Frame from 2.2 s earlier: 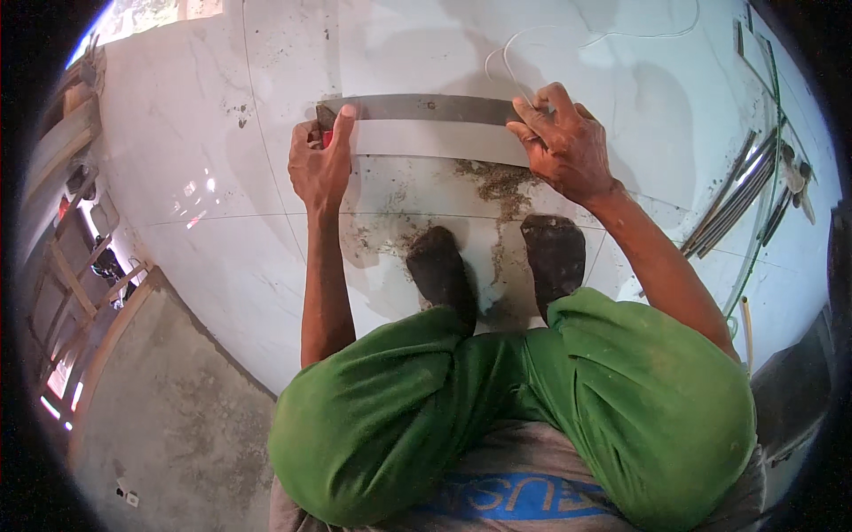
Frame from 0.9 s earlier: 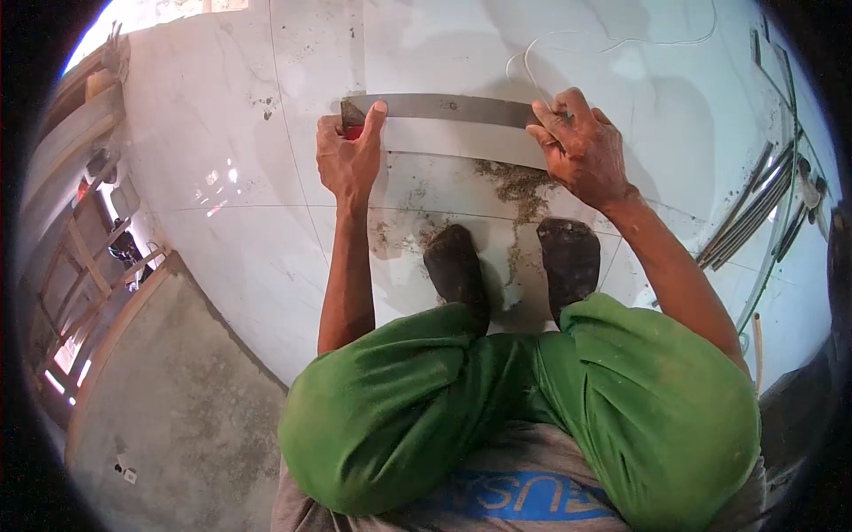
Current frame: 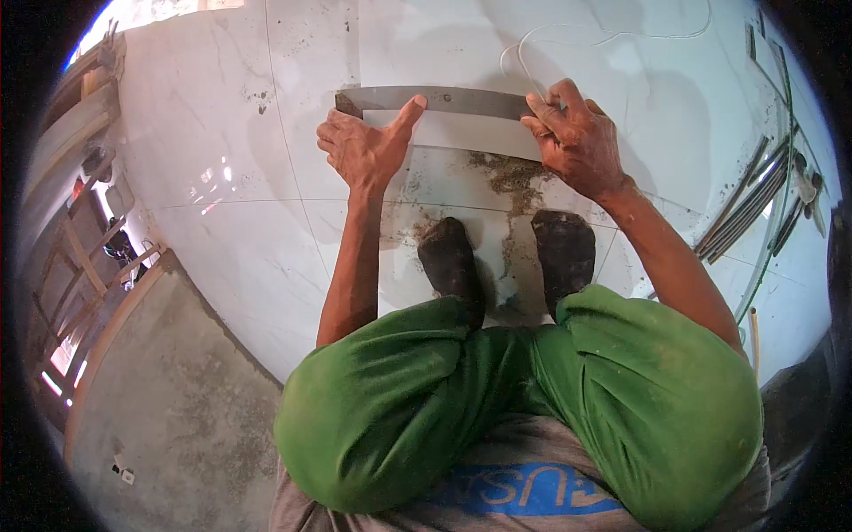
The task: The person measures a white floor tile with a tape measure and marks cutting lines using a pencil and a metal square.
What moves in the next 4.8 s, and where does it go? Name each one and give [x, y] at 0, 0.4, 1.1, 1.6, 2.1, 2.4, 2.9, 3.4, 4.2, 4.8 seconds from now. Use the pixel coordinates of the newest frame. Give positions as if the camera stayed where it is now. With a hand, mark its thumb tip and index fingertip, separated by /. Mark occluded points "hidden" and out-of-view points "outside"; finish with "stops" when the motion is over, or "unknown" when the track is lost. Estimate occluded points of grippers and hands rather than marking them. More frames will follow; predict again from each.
metal try square with red handle: [434, 100] [436, 99] [443, 98] [458, 105] [424, 94] [456, 103] [444, 98] [443, 98] [434, 97] [470, 99]
pencil-like scriber with white string: [549, 106] [551, 105] [564, 39] [377, 77] [432, 82] [379, 78] [471, 88] [474, 87] [432, 87] [377, 81]
right hand: [531, 125]/[534, 102] [532, 126]/[535, 101] [556, 47]/[555, 38] [396, 78]/[395, 71] [439, 87]/[431, 76] [402, 80]/[401, 73] [485, 91]/[478, 82] [482, 87]/[480, 83] [454, 92]/[447, 86] [403, 92]/[400, 80]

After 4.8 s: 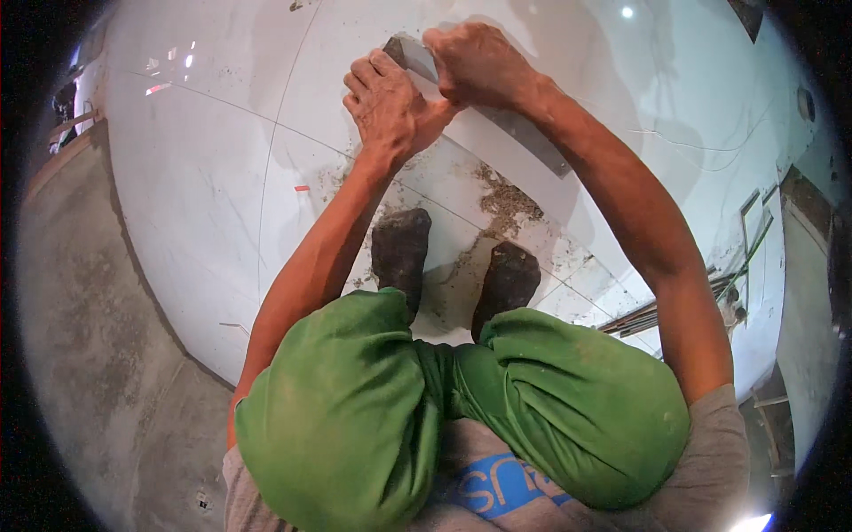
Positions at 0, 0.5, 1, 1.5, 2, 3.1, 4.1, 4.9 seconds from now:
metal try square with red handle: [503, 117] [445, 78] [479, 100] [478, 101] [474, 95] [501, 115] [479, 98] [489, 102]
pencil-like scriber with white string: [431, 51] [454, 68] [519, 113] [513, 113] [487, 91] [434, 53] [522, 114] [653, 168]
right hand: [448, 76]/[452, 63] [453, 86]/[458, 65] [530, 127]/[521, 115] [525, 130]/[523, 118] [491, 107]/[487, 90] [438, 78]/[446, 56] [529, 123]/[524, 115] [447, 35]/[447, 28]

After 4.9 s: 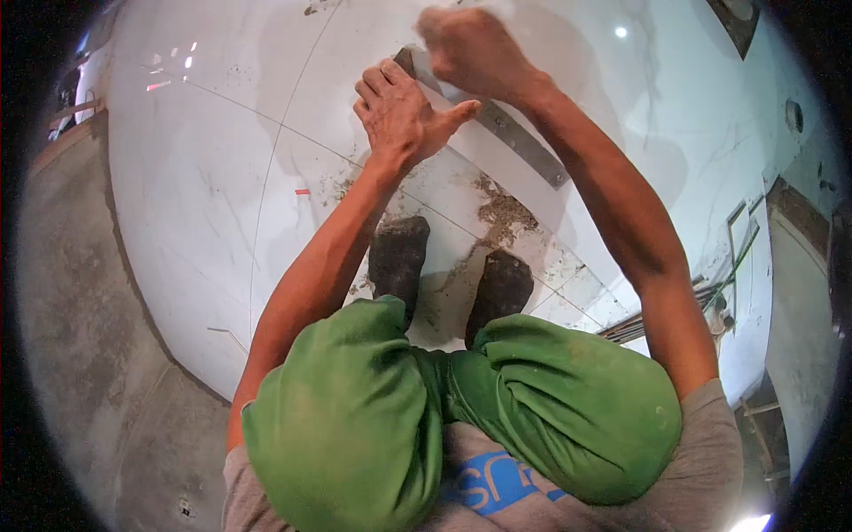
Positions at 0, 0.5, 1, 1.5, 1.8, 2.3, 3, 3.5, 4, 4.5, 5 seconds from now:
metal try square with red handle: [489, 114] [461, 121] [363, 162] [406, 190] [414, 192] [437, 182] [448, 86] [448, 118] [548, 105] [480, 83] [407, 47]
pencil-like scriber with white string: [642, 180] [690, 210] [682, 245] [657, 263] [643, 273] [621, 287] [478, 202] [506, 174] [497, 198] [521, 208] [495, 156]
left hand: [473, 109]/[397, 73] [388, 99]/[366, 80] [306, 146]/[293, 128] [402, 103]/[408, 77] [407, 107]/[414, 83] [417, 117]/[418, 83] [421, 158]/[430, 158] [420, 144]/[415, 139] [432, 195]/[437, 175] [401, 150]/[404, 145] [356, 131]/[361, 125]
right hand: [452, 48]/[453, 42] [688, 215]/[685, 210] [679, 245]/[679, 241] [641, 283]/[638, 284] [644, 297]/[633, 292] [648, 294]/[640, 290] [456, 204]/[459, 203] [482, 161]/[467, 170] [488, 169]/[477, 184] [542, 194]/[532, 203] [650, 248]/[657, 235]

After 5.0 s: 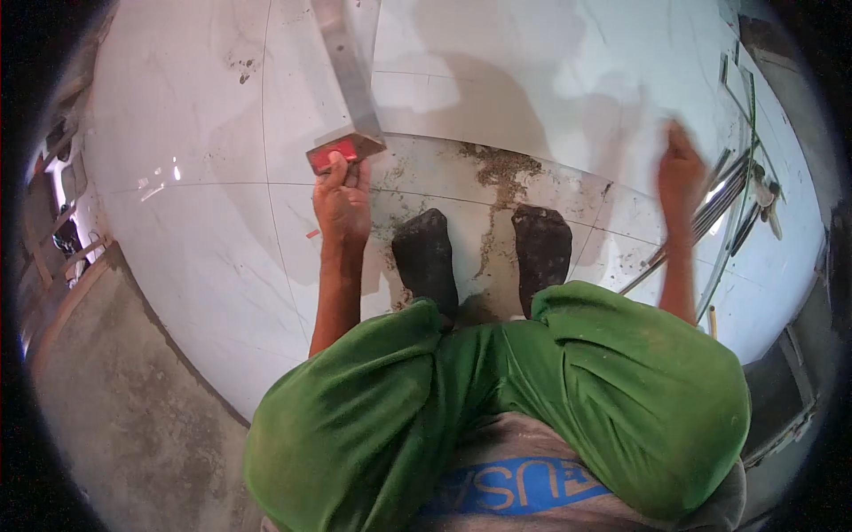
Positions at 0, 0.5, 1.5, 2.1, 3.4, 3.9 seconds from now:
metal try square with red handle: [343, 64] [306, 98] [348, 89] [441, 82] [445, 91] [446, 78]
pencil-like scriber with white string: [469, 118] [415, 83] [496, 132] [482, 174] [460, 162] [457, 160]
left hand: [334, 155]/[339, 150] [303, 173]/[310, 165] [328, 174]/[333, 167] [396, 146]/[398, 147] [403, 149]/[405, 154] [400, 147]/[401, 154]
right hand: [663, 141]/[664, 125] [430, 116]/[434, 107] [497, 139]/[496, 139] [466, 172]/[477, 185] [445, 162]/[458, 189] [441, 164]/[456, 190]

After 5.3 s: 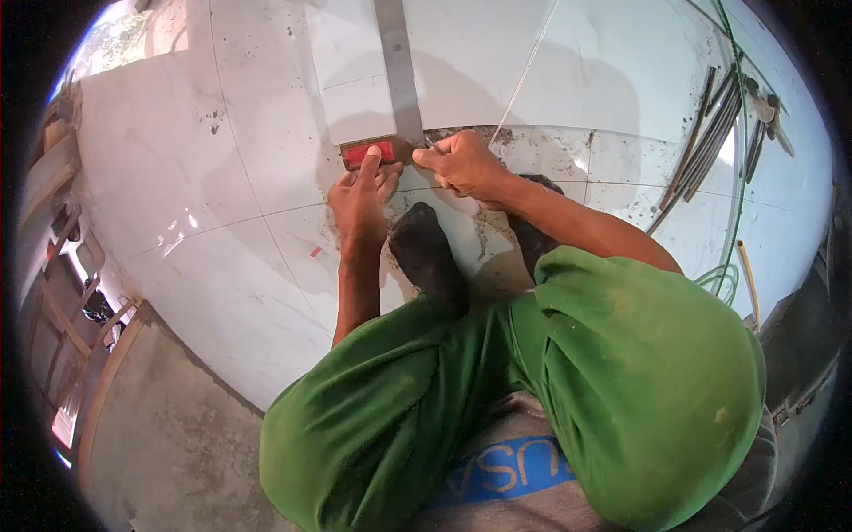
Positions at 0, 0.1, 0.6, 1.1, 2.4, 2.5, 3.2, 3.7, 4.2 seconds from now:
pencil-like scriber with white string: [434, 145] [446, 146] [427, 95] [436, 91] [434, 71] [431, 73] [437, 136] [431, 85] [436, 95]
left hand: [374, 150]/[381, 157] [375, 149]/[381, 157] [376, 149]/[383, 159] [366, 150]/[375, 171] [408, 103]/[402, 76] [407, 104]/[404, 75] [397, 108]/[407, 81] [402, 104]/[409, 78] [402, 103]/[408, 77]
right hand: [419, 155]/[442, 178] [427, 150]/[448, 164] [416, 101]/[415, 90] [425, 99]/[419, 88] [436, 74]/[450, 80] [434, 77]/[450, 82] [446, 150]/[454, 146] [433, 95]/[445, 95] [440, 106]/[451, 110]

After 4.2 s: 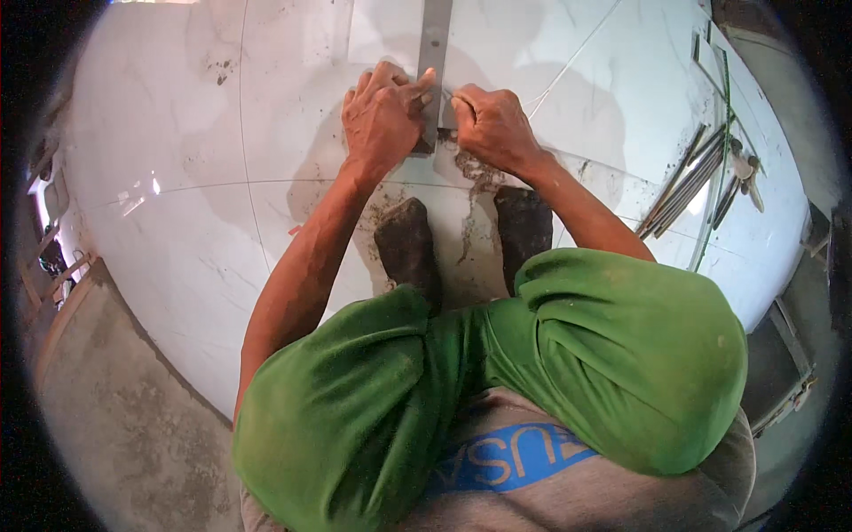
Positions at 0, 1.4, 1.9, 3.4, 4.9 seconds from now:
metal try square with red handle: [434, 56] [437, 61] [425, 69] [653, 27] [733, 193]
pencil-like scriber with white string: [455, 98] [448, 133] [478, 185] [646, 64] hidden
left hand: [419, 98]/[432, 76] [420, 101]/[436, 75] [421, 139]/[401, 97] [579, 74]/[594, 40] [351, 102]/[335, 93]
right hand: [457, 109]/[465, 116] [456, 141]/[462, 138] [476, 190]/[481, 192] [639, 61]/[623, 51] [665, 144]/[679, 138]

